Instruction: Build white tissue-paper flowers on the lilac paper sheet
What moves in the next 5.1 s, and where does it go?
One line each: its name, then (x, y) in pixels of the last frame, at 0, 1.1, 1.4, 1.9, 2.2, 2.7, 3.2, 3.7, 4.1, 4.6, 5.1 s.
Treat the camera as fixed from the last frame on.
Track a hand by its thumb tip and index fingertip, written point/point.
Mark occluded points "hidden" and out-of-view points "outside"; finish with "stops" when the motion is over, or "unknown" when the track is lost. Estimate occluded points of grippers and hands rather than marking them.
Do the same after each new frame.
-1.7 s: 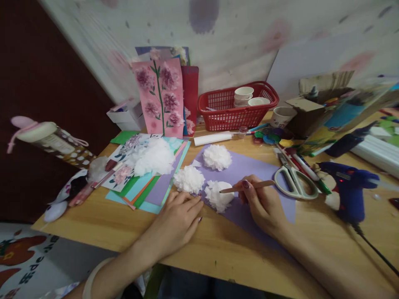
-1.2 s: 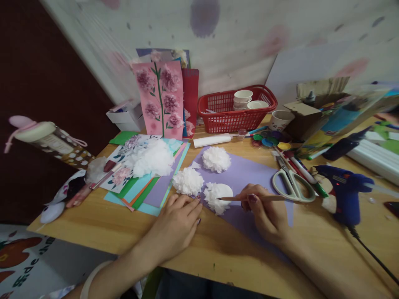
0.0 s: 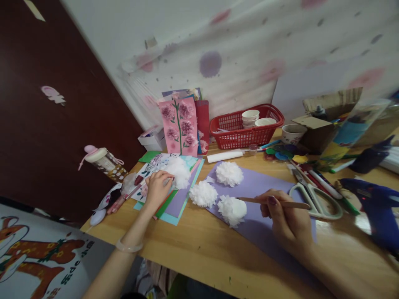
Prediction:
pointed wooden craft stick: (272, 202) (258, 203) (258, 204) (259, 204) (257, 204) (271, 196) (254, 198) (268, 193) (263, 199) (257, 201) (255, 203)
small white tissue square: hidden (222, 214) (223, 218) (224, 219) (225, 219) (224, 214) (233, 210) (239, 205) (240, 210) stops
left hand: (172, 179)/(175, 180) (220, 217)/(224, 225) (223, 216)/(225, 224) (224, 219)/(225, 222) (227, 219)/(230, 221) (224, 216)/(225, 217) (226, 210)/(232, 214) (226, 206)/(232, 209) (229, 207)/(233, 210) (229, 209)/(233, 212) (209, 221)/(217, 217)
right hand: (268, 196)/(257, 203) (260, 191)/(249, 203) (261, 191)/(250, 202) (263, 190)/(253, 202) (259, 191)/(249, 204) (275, 184)/(261, 195) (254, 189)/(247, 201) (267, 183)/(257, 195) (261, 191)/(256, 204) (254, 195)/(252, 208) (252, 197)/(247, 210)

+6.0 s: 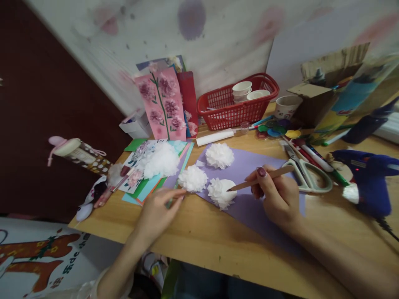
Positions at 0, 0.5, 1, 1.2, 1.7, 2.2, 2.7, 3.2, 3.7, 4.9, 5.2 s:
pointed wooden craft stick: (261, 179) (262, 177) (262, 180) (262, 180) (262, 182) (263, 181) (265, 175) (262, 177) (273, 171) (266, 175) (261, 178)
small white tissue square: hidden hidden hidden hidden hidden (168, 160) (184, 163) (227, 192) (228, 191) (226, 189) (227, 192)
left hand: (179, 195)/(185, 191) (170, 164)/(168, 161) (169, 162)/(168, 161) (163, 157)/(164, 158) (170, 161)/(170, 161) (171, 160)/(171, 159) (181, 161)/(179, 158) (227, 191)/(230, 185) (227, 193)/(229, 186) (219, 190)/(221, 186) (216, 193)/(223, 190)
right hand: (257, 168)/(246, 184) (261, 169)/(247, 180) (260, 172)/(248, 184) (261, 172)/(249, 185) (260, 173)/(248, 187) (261, 172)/(248, 185) (269, 165)/(252, 178) (266, 162)/(254, 178) (279, 156)/(263, 170) (273, 159)/(257, 175) (261, 164)/(249, 181)

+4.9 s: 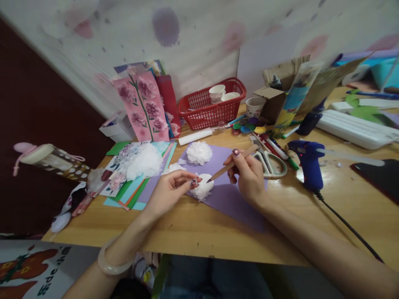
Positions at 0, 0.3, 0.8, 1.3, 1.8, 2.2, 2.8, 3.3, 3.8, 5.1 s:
pointed wooden craft stick: (231, 164) (228, 167) (221, 174) (218, 177) (218, 176) (217, 178) (226, 174) (223, 172) (218, 175) (231, 171)
small white tissue square: (202, 180) (204, 184) (203, 188) (202, 189) (202, 189) (202, 189) hidden hidden hidden hidden
left hand: (196, 182)/(197, 178) (194, 186)/(201, 182) (195, 188)/(200, 174) (194, 188)/(199, 174) (194, 189)/(197, 173) (191, 187)/(193, 172) (177, 189)/(184, 178) (142, 175)/(146, 169) (159, 189)/(163, 182) (153, 164)/(151, 158)
right hand: (234, 149)/(226, 165) (227, 155)/(220, 171) (218, 168)/(216, 182) (214, 171)/(213, 185) (213, 171)/(214, 184) (211, 174)/(209, 185) (222, 167)/(215, 181) (221, 165)/(216, 180) (215, 170)/(212, 184) (227, 162)/(220, 176)

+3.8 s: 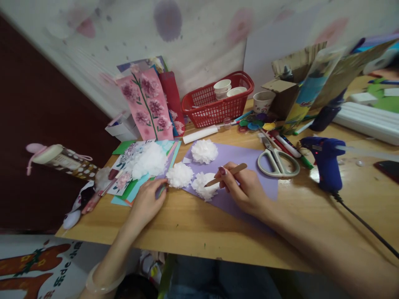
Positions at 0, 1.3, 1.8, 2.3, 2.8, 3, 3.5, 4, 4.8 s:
pointed wooden craft stick: (225, 175) (238, 171) (238, 170) (239, 170) (239, 166) (236, 168) (233, 168) (231, 169) (224, 172)
small white tissue square: hidden hidden (160, 169) (157, 167) (180, 176) (182, 180) (142, 179) (153, 185) (189, 191)
left hand: (164, 188)/(167, 181) (157, 163)/(155, 157) (156, 165)/(158, 162) (152, 159)/(149, 159) (180, 176)/(176, 174) (181, 179)/(173, 182) (140, 180)/(144, 182) (146, 191)/(151, 190) (180, 194)/(174, 193)
right hand: (222, 169)/(218, 184) (235, 161)/(227, 177) (235, 162)/(227, 176) (235, 161)/(227, 177) (241, 155)/(230, 168) (236, 158)/(226, 172) (233, 158)/(224, 170) (230, 159)/(222, 173) (225, 160)/(219, 174)

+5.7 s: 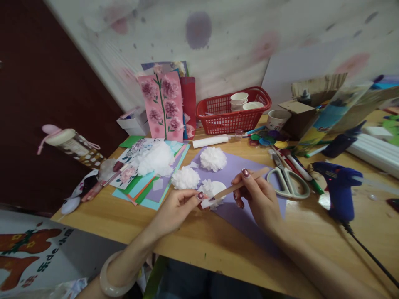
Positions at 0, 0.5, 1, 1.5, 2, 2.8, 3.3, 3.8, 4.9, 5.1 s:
small white tissue square: (207, 201) (213, 204) (211, 200) (218, 197) (219, 196) (220, 201) (221, 201) (220, 202) hidden hidden
left hand: (205, 198)/(210, 202) (206, 202)/(212, 200) (206, 202)/(209, 190) (202, 201)/(203, 187) (208, 198)/(213, 189) (208, 199)/(217, 190) (208, 198)/(219, 193) (208, 198)/(218, 193) (189, 198)/(194, 192) (187, 200)/(193, 193)
right hand: (242, 171)/(233, 185) (245, 169)/(237, 183) (242, 171)/(234, 185) (243, 172)/(236, 188) (239, 171)/(233, 184) (239, 178)/(236, 193) (235, 181)/(233, 193) (232, 184)/(230, 195) (235, 186)/(228, 197) (231, 185)/(226, 197)

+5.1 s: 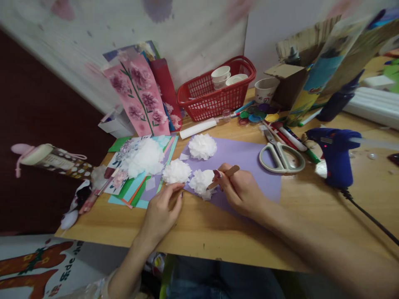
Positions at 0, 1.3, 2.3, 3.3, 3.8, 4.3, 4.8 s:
pointed wooden craft stick: (223, 178) (236, 169) (235, 168) (228, 174) (232, 170) (241, 164) (255, 154)
small white tissue square: (150, 184) (150, 182) (150, 180) (206, 194) (206, 191) (208, 187) (227, 194)
left hand: (179, 195)/(184, 187) (148, 184)/(147, 186) (152, 180)/(149, 181) (206, 190)/(204, 174) (206, 190)/(203, 175) (202, 192)/(198, 175) (218, 196)/(219, 188)
right hand: (216, 173)/(215, 185) (232, 158)/(226, 174) (232, 157)/(226, 174) (229, 156)/(225, 174) (231, 153)/(227, 171) (243, 145)/(237, 164) (257, 132)/(254, 152)

